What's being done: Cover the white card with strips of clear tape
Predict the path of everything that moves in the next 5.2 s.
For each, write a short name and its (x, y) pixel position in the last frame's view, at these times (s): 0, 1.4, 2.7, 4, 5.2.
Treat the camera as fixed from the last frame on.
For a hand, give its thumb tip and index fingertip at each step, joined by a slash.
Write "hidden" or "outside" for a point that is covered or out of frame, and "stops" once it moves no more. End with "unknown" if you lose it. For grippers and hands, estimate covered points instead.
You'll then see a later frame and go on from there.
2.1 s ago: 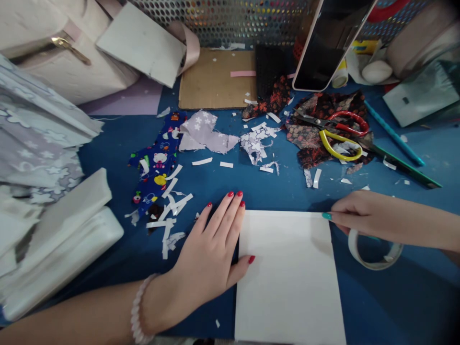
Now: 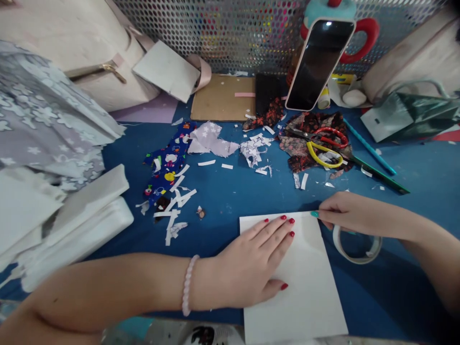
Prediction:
white square card: (291, 274) (290, 271) (239, 200) (234, 195) (232, 194)
roll of tape: (357, 239) (356, 241) (325, 262) (312, 250) (312, 250)
green craft knife: (377, 174) (377, 174) (377, 174) (368, 158) (284, 196)
left hand: (287, 284)/(292, 236) (273, 239)/(281, 209) (213, 237)/(230, 230) (251, 228)/(258, 198) (256, 231)/(257, 197)
right hand: (314, 218)/(334, 230) (319, 215)/(338, 225) (292, 244)/(282, 222) (370, 171)/(356, 167) (269, 218)/(274, 218)

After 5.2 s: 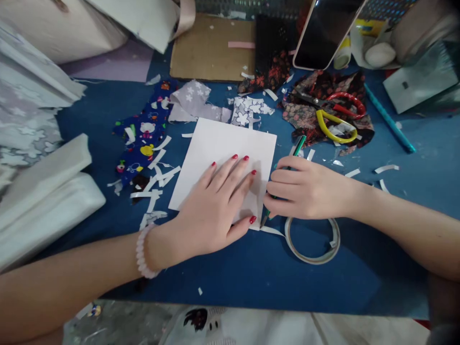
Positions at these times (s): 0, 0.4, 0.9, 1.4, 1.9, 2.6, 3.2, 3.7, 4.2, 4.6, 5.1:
white square card: (225, 172) (226, 171) (226, 172) (225, 173) (224, 175) (220, 178) hidden (271, 227) (287, 216) (297, 234) (298, 237)
roll of tape: (313, 234) (313, 234) (313, 234) (313, 234) (313, 234) (318, 244) (390, 264) (403, 266) (351, 231) (362, 232) (359, 236)
green craft knife: (285, 175) (286, 172) (287, 169) (312, 151) (338, 150) stops
left hand: (251, 214)/(254, 176) (253, 216)/(254, 176) (254, 216)/(254, 175) (254, 217)/(254, 175) (249, 229)/(260, 193) (246, 236)/(254, 211) unknown
right hand: (267, 199)/(273, 200) (265, 202)/(274, 203) (267, 192)/(276, 200) (290, 177)/(289, 169) (300, 206)/(299, 200) (289, 231)/(290, 237) (372, 272)/(384, 277) (399, 290)/(402, 311) (340, 243)/(332, 244) (328, 230)/(327, 223) (324, 235)/(325, 230)

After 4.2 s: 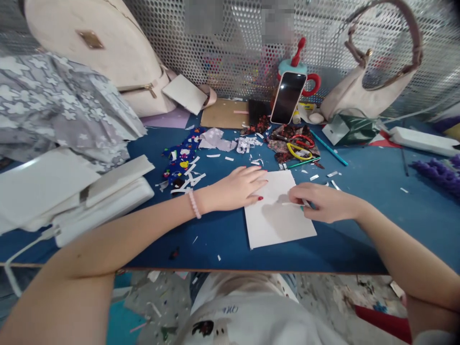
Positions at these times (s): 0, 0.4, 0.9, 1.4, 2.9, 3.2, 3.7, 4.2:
white square card: (277, 207) (286, 219) stops
roll of tape: (315, 206) (320, 204) (318, 206) (307, 209) (313, 193) (313, 205) (303, 190) (300, 188)
left hand: (260, 197)/(268, 183) (304, 283)/(298, 226) (296, 263)/(301, 253) (262, 278)/(260, 226) (243, 206)/(242, 216) (242, 206)/(243, 215) (243, 208)/(247, 213) (242, 208)/(250, 210)
right hand: (308, 210)/(302, 209) (299, 202)/(298, 198) (298, 205)/(297, 201) (289, 209)/(283, 206) (294, 185)/(308, 186) (297, 179)/(302, 181) (262, 195)/(261, 202) (263, 196)/(257, 198)

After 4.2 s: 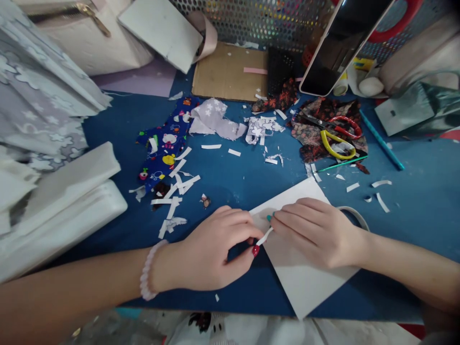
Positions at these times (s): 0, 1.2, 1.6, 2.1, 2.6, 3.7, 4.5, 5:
roll of tape: (348, 228) (335, 227) (324, 219) (320, 218) (320, 218) (321, 218) (322, 219) (324, 220)
left hand: (252, 244)/(263, 245) (241, 242)/(255, 231) (240, 243)/(255, 230) (239, 242)/(256, 228) (239, 243)/(253, 222) (240, 240)/(253, 221) (238, 241)/(252, 222) (242, 235)/(256, 226)
right hand: (286, 232)/(273, 227) (277, 210)/(265, 210) (274, 209)/(263, 209) (275, 208)/(261, 210) (277, 209)/(262, 211) (276, 210)/(262, 212) (274, 211)/(262, 213) (269, 214)/(264, 215)

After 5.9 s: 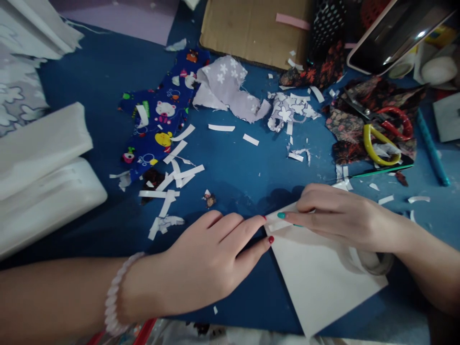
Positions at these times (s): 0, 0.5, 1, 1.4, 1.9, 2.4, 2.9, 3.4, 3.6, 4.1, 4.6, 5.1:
left hand: (253, 246)/(272, 238) (251, 244)/(271, 238) (254, 269)/(268, 250) (254, 270)/(269, 248) (256, 274)/(270, 250) (254, 273)/(267, 248) (249, 272)/(261, 249) (252, 268)/(261, 247) (252, 268)/(260, 248) (250, 268)/(261, 247) (252, 269)/(261, 247) (252, 265)/(262, 248)
right hand: (296, 225)/(289, 228) (292, 227)/(279, 221) (292, 227)/(282, 224) (292, 224)/(282, 224) (291, 225)/(281, 223) (291, 224)/(282, 224) (292, 225)/(280, 220) (298, 225)/(277, 223) (292, 226)/(289, 229) stops

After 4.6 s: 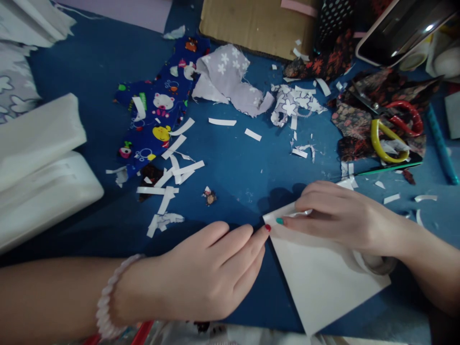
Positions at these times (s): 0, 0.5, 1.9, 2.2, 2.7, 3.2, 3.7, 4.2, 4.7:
white square card: (326, 256) (326, 256) (342, 268) stops
left hand: (253, 268)/(263, 246) (254, 264)/(264, 247) (261, 270)/(285, 250) (262, 268)/(285, 249) (260, 274)/(284, 261) (260, 271)/(281, 260) stops
right hand: (295, 225)/(291, 225) (296, 228)/(292, 226) (315, 218)/(314, 218) (341, 206)/(337, 215) (331, 225)/(347, 233) (324, 210)/(328, 221) (324, 210)/(328, 222) (326, 215)/(335, 228) (329, 211)/(341, 227)

